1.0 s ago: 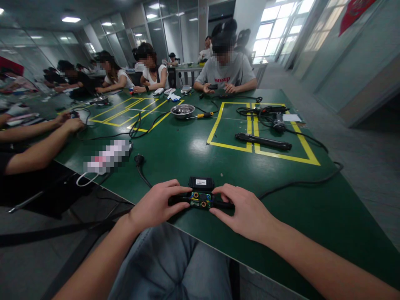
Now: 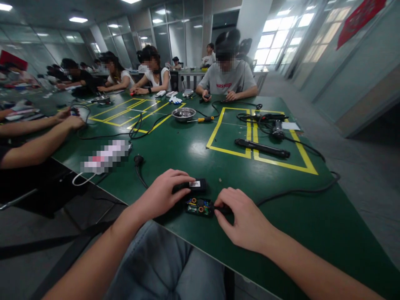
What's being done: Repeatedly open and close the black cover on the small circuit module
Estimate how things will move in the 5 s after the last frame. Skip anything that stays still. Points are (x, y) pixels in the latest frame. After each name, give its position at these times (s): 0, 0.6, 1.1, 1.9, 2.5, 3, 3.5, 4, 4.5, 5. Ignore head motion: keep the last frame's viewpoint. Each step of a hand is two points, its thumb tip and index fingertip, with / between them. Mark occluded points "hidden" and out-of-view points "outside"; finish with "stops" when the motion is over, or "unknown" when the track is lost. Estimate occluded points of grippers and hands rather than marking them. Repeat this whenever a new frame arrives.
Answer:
black cover with white label: (195, 185) (201, 203) (200, 188) (199, 189) (196, 185) (200, 204) (199, 202) (196, 194) (198, 187) (199, 188)
left hand: (190, 191)/(197, 185) (194, 208)/(205, 203) (191, 190)/(197, 185) (182, 203)/(185, 207) (190, 190)/(198, 185) (192, 208)/(205, 203) (191, 208)/(206, 203) (189, 199)/(196, 188) (187, 192)/(192, 189) (184, 205)/(188, 196)
right hand: (219, 210)/(218, 213) (218, 211)/(218, 210) (211, 214)/(213, 203) (218, 213)/(217, 213) (218, 210)/(218, 213) (215, 213)/(213, 206) (207, 212)/(205, 201) (206, 212)/(210, 200) (207, 212)/(207, 202) (210, 213)/(208, 202)

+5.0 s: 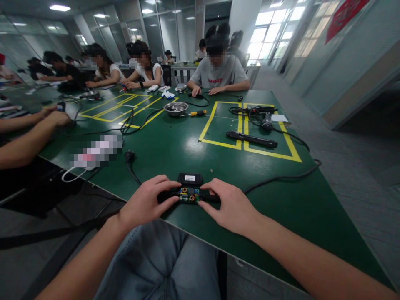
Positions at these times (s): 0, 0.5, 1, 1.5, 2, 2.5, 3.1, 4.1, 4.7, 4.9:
black cover with white label: (191, 178) (191, 178) (191, 178) (191, 178) (191, 176) (195, 194) (195, 194) (194, 192) (190, 178) (194, 177)
left hand: (177, 196)/(181, 188) (175, 188)/(177, 193) (171, 191)/(177, 188) (174, 191)/(178, 195) (186, 180)/(194, 177) (189, 198)/(201, 195) (189, 197)/(200, 194) (191, 198)/(200, 192) (187, 184)/(192, 176) (190, 180)/(195, 174)
right hand: (202, 202)/(200, 193) (209, 198)/(209, 200) (209, 200)/(204, 198) (210, 199)/(208, 199) (210, 198)/(208, 199) (209, 198)/(209, 200) (207, 197)/(208, 199) (207, 196)/(208, 198) stops

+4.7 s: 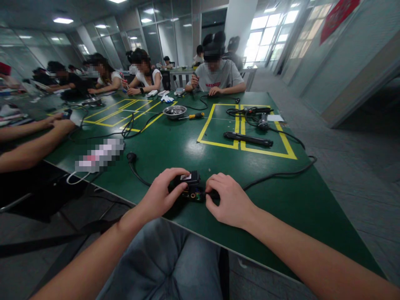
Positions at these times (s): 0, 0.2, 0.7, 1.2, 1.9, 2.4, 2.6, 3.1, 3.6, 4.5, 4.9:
black cover with white label: (188, 178) (192, 177) (190, 179) (190, 179) (187, 173) (193, 192) (192, 193) (189, 178) stops
left hand: (186, 183)/(191, 175) (189, 180)/(194, 174) (182, 198)/(184, 187) (173, 190)/(176, 194) (180, 180)/(189, 175) (183, 196)/(197, 192) (181, 196)/(195, 192) (183, 185)/(191, 178) (178, 195)/(184, 185) (177, 188)/(180, 192) (186, 180)/(193, 176)
right hand: (205, 196)/(207, 197) (206, 196)/(205, 195) (198, 202)/(199, 192) (208, 198)/(207, 197) (209, 198)/(209, 199) (208, 198)/(210, 198) (208, 198)/(210, 198) (208, 199)/(210, 199) (205, 201)/(202, 193) (210, 197)/(211, 201) (210, 197)/(210, 200)

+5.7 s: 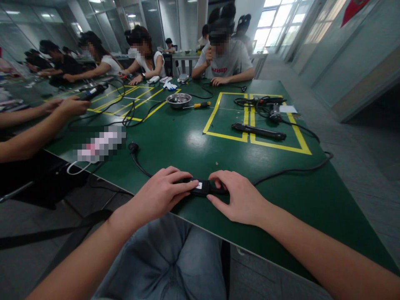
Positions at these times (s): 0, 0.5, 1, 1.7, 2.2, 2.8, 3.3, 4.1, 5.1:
black cover with white label: (198, 187) (197, 167) (198, 171) (198, 171) (197, 171) (198, 188) (194, 166) (196, 171) (195, 170)
left hand: (191, 191)/(200, 185) (189, 175)/(194, 170) (185, 190)/(190, 180) (179, 184)/(180, 189) (190, 175)/(197, 172) (187, 191)/(201, 187) (187, 174)/(193, 165) (186, 192)/(193, 180) (192, 174)/(199, 169)
right hand: (212, 196)/(209, 186) (209, 195)/(215, 187) (209, 196)/(211, 189) (216, 190)/(218, 194) (215, 192)/(217, 194) (217, 193)/(219, 194) (216, 193)/(218, 194) (211, 195)/(208, 186) (218, 194)/(219, 195)

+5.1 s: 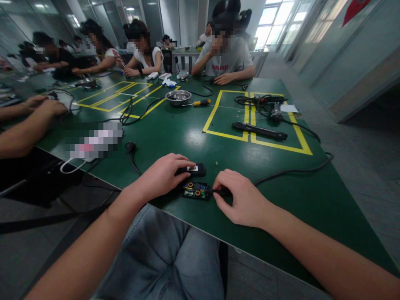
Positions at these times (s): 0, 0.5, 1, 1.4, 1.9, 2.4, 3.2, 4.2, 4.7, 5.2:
black cover with white label: (194, 169) (199, 189) (199, 188) (197, 189) (194, 168) (194, 173) (195, 173) (197, 186) (198, 187) (196, 172)
left hand: (190, 174)/(198, 168) (191, 194)/(203, 187) (192, 194)/(203, 188) (193, 194)/(204, 189) (188, 174)/(190, 170) (184, 195)/(189, 183) (187, 177)/(194, 177) (192, 191)/(206, 187) (192, 190)/(203, 187) (190, 173)/(194, 175)
right hand: (217, 194)/(218, 196) (217, 194)/(218, 195) (207, 198)/(205, 186) (206, 198)/(204, 188) (209, 199)/(210, 190) (208, 201)/(205, 190) (218, 192)/(217, 194) (215, 192)/(215, 192) (213, 193)/(213, 192) (205, 196)/(204, 185)

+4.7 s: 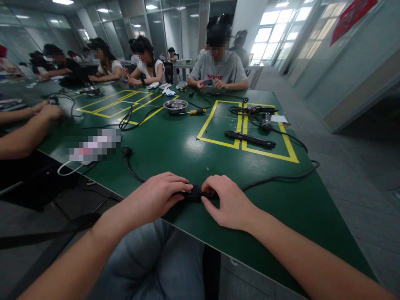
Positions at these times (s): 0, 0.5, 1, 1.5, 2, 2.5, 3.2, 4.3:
black cover with white label: (189, 192) (189, 178) (189, 178) (189, 178) (186, 181) (188, 191) (187, 172) (187, 177)
left hand: (184, 195)/(194, 192) (183, 178)/(187, 180) (178, 194)/(178, 187) (176, 183)/(180, 186) (178, 186)/(189, 179) (178, 194)/(192, 191) (179, 177)/(186, 173) (170, 188)/(172, 193)
right hand: (204, 199)/(204, 197) (197, 201)/(196, 190) (200, 200)/(196, 189) (206, 196)/(206, 199) (206, 196)/(207, 198) (205, 195)/(205, 197) (204, 196)/(201, 194) (205, 195)/(207, 198)

